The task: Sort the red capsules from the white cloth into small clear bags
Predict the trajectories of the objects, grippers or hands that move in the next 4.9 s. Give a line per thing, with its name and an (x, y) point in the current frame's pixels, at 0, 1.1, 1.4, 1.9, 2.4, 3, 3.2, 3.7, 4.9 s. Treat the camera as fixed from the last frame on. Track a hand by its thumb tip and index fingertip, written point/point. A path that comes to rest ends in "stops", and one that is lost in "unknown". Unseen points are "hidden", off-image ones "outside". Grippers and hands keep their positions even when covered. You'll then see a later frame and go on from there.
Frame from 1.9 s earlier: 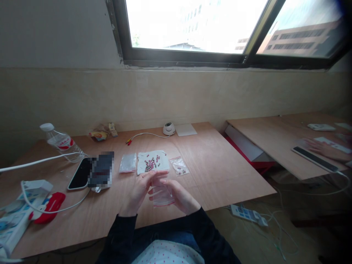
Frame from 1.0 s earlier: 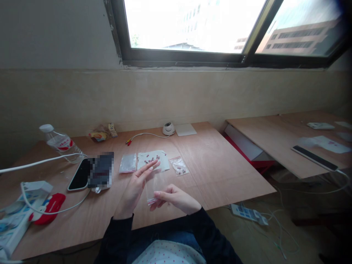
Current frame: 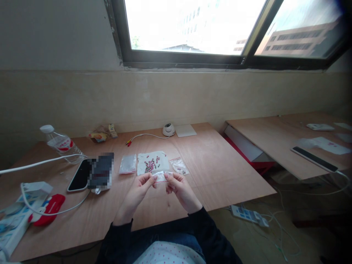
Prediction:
small clear zip bag: (159, 177) (157, 168) (158, 172) (155, 172) (157, 172) (157, 169) (151, 175) (127, 159) (130, 163)
left hand: (158, 176)/(155, 187) (159, 179)/(161, 181) (160, 179)/(161, 181) (160, 178)/(162, 180) (158, 176)/(158, 181) (156, 178)/(156, 182) (150, 177)/(150, 182) (129, 169)/(123, 158) (125, 169)/(125, 161)
right hand: (166, 175)/(171, 186) (165, 178)/(164, 179) (165, 177)/(164, 178) (163, 178)/(162, 179) (164, 177)/(162, 178) (161, 178)/(158, 179) (156, 177)/(152, 180) (138, 168)/(136, 155) (136, 165)/(132, 163)

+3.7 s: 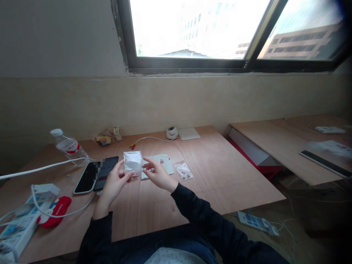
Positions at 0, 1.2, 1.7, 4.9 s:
left hand: (135, 172)/(129, 161) (130, 171)/(129, 164) (137, 163)/(133, 156) (142, 164)/(126, 159)
right hand: (144, 171)/(142, 158) (141, 168)/(137, 166) (139, 159)/(140, 165) (140, 154)/(139, 159)

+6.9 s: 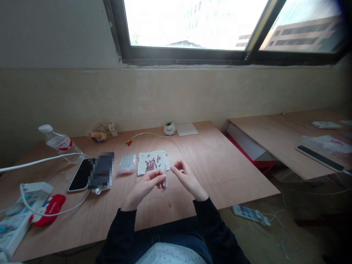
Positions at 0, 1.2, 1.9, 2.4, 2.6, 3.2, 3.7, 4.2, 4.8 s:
small clear zip bag: (164, 178) (163, 172) (161, 173) (162, 166) (163, 167) (167, 166) (159, 171) (167, 169) (174, 168)
handful of red capsules: (164, 185) hidden hidden hidden hidden (163, 174) (160, 179) (150, 181) (152, 178)
left hand: (167, 176)/(166, 183) (163, 172)/(163, 179) (157, 173)/(160, 168) (156, 177)/(165, 170) (157, 179)/(167, 173) (153, 169)/(156, 165) unknown
right hand: (172, 168)/(175, 168) (164, 174)/(166, 182) (162, 175)/(160, 180) (162, 167)/(157, 167) (163, 168)/(157, 168) (165, 167)/(165, 163) (149, 179)/(168, 163) (157, 174)/(174, 162) (165, 172)/(179, 160)

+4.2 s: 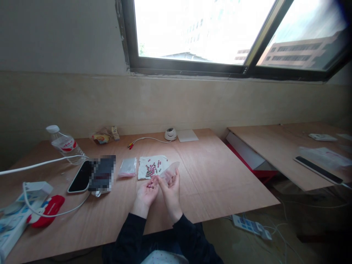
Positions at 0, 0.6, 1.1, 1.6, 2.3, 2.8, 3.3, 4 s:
small clear zip bag: (169, 174) (175, 173) (176, 173) (177, 171) (182, 146) (178, 149) (176, 151) (171, 153)
handful of red capsules: (151, 186) (153, 182) (153, 181) (152, 179) (151, 174) (150, 170) stops
left hand: (152, 181)/(153, 174) (154, 179)/(154, 173) (154, 178)/(155, 172) (152, 176)/(154, 171) (151, 170)/(153, 166) (150, 165)/(152, 163) stops
right hand: (159, 177)/(175, 167) (166, 176)/(180, 165) (167, 176)/(178, 165) (167, 175)/(178, 165) (180, 145)/(180, 145) (179, 152)/(178, 152) (179, 155)/(177, 154) (170, 158)/(169, 156)

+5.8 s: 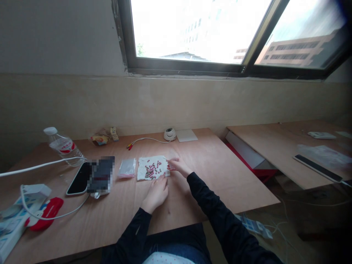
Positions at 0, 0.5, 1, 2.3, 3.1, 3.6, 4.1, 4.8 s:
small clear zip bag: (168, 170) (167, 176) (164, 189) (157, 167) (159, 184) stops
left hand: (168, 186)/(172, 179) (163, 173)/(166, 174) (157, 171)/(162, 170) (148, 168)/(144, 158) (157, 177)/(157, 180) (153, 173)/(154, 175) (152, 172)/(152, 173) (155, 174)/(155, 174)
right hand: (167, 162)/(168, 164) (170, 170)/(164, 169) (162, 182)/(153, 191) (168, 174)/(164, 181) (173, 173)/(170, 177) (169, 173)/(167, 176) (169, 173)/(168, 175) (166, 175)/(165, 175)

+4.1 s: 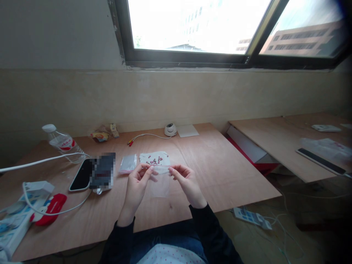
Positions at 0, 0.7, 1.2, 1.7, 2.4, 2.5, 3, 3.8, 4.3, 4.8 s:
left hand: (153, 168)/(153, 169) (156, 170)/(156, 170) (156, 170)/(158, 173) (156, 171)/(157, 174) (160, 172)/(162, 171) stops
right hand: (170, 169)/(169, 170) (168, 171)/(166, 170) (167, 170)/(165, 169) (167, 169)/(164, 170) (165, 171)/(163, 172) stops

